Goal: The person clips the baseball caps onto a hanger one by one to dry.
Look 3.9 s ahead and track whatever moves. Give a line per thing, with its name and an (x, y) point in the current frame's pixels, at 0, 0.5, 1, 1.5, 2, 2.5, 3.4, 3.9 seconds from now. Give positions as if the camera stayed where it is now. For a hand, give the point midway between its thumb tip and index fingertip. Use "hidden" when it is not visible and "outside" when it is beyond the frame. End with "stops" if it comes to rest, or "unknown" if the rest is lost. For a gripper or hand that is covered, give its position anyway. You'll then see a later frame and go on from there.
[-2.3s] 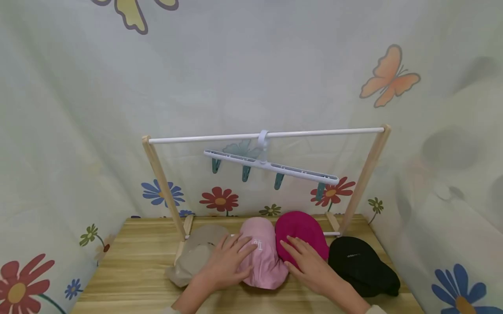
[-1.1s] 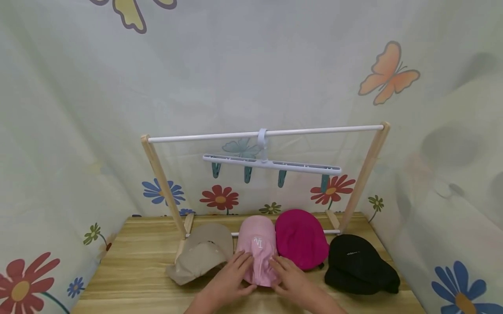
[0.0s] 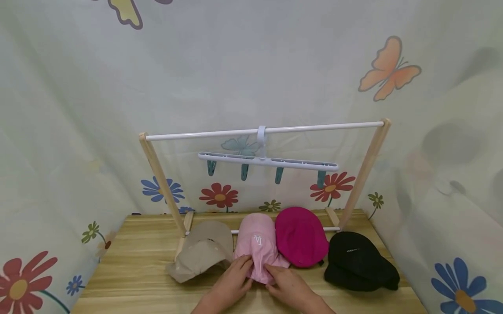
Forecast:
right hand: (269, 272) (268, 274) (267, 275) (270, 272) (268, 271) (268, 270) (269, 266) (268, 261)

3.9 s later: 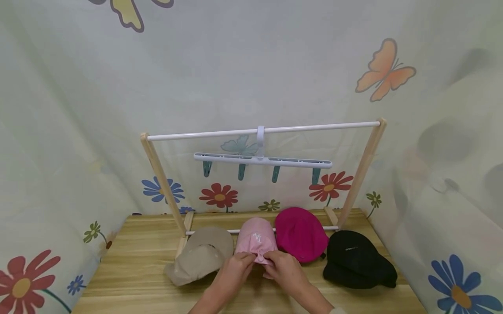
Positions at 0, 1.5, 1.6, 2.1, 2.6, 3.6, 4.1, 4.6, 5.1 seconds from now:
light pink baseball cap: (256, 242) (255, 257) (256, 256) (257, 254) (259, 254) (261, 255) (263, 255) (267, 254) (269, 251)
left hand: (259, 258) (254, 240) (254, 239) (254, 235) (258, 236) (257, 236) (258, 235) (262, 232) (263, 229)
right hand: (267, 259) (270, 246) (270, 244) (270, 241) (267, 238) (267, 236) (267, 236) (271, 237) (270, 232)

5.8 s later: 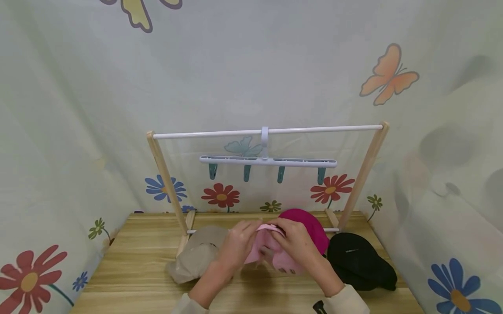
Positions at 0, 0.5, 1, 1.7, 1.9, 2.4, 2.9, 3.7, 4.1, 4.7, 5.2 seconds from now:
light pink baseball cap: (272, 248) (275, 246) (278, 244) (280, 241) (280, 240) (283, 237) (286, 232) (285, 229) (285, 228) stops
left hand: (264, 224) (265, 221) (269, 218) (273, 214) (274, 212) (277, 209) (279, 202) (279, 199) (278, 197) (280, 196) (282, 193)
right hand: (272, 227) (275, 224) (279, 221) (283, 218) (284, 216) (285, 212) (286, 205) (285, 201) (286, 200) (286, 199) (287, 196)

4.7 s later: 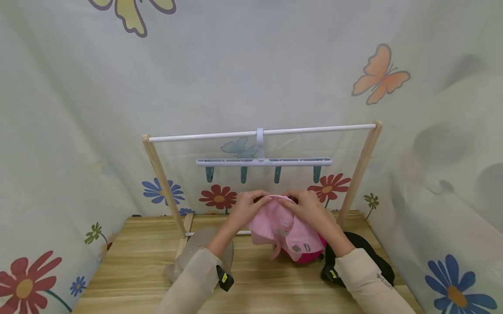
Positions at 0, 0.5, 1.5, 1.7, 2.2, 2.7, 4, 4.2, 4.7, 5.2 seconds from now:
light pink baseball cap: (283, 227) (284, 224) (281, 221) (281, 220) (281, 219) (281, 218) (282, 216) stops
left hand: (276, 197) (278, 193) (279, 170) (282, 169) stops
right hand: (282, 199) (283, 196) (282, 193) (282, 192) (282, 191) (283, 190) stops

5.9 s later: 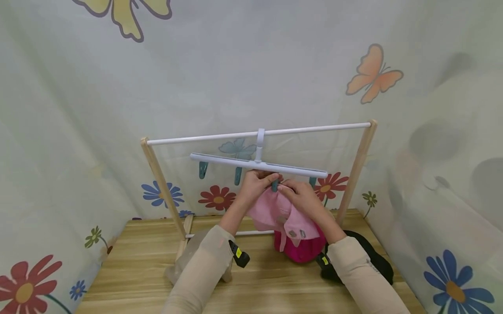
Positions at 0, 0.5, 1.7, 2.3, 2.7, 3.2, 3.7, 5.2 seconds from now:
light pink baseball cap: (282, 213) (280, 214) (279, 210) (277, 207) (277, 207) (279, 207) (279, 206) (276, 202)
left hand: (282, 174) (282, 173) (280, 173) (274, 173) (273, 176) (270, 187) (268, 209) (264, 253)
right hand: (281, 187) (281, 188) (283, 185) (287, 189) (290, 191) (293, 196) (300, 208) (302, 244)

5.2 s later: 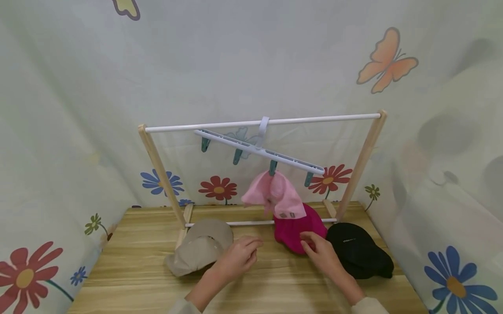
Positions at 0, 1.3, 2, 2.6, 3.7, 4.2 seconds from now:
left hand: (264, 244) (275, 251) (288, 250) (299, 246) (296, 238) (296, 241)

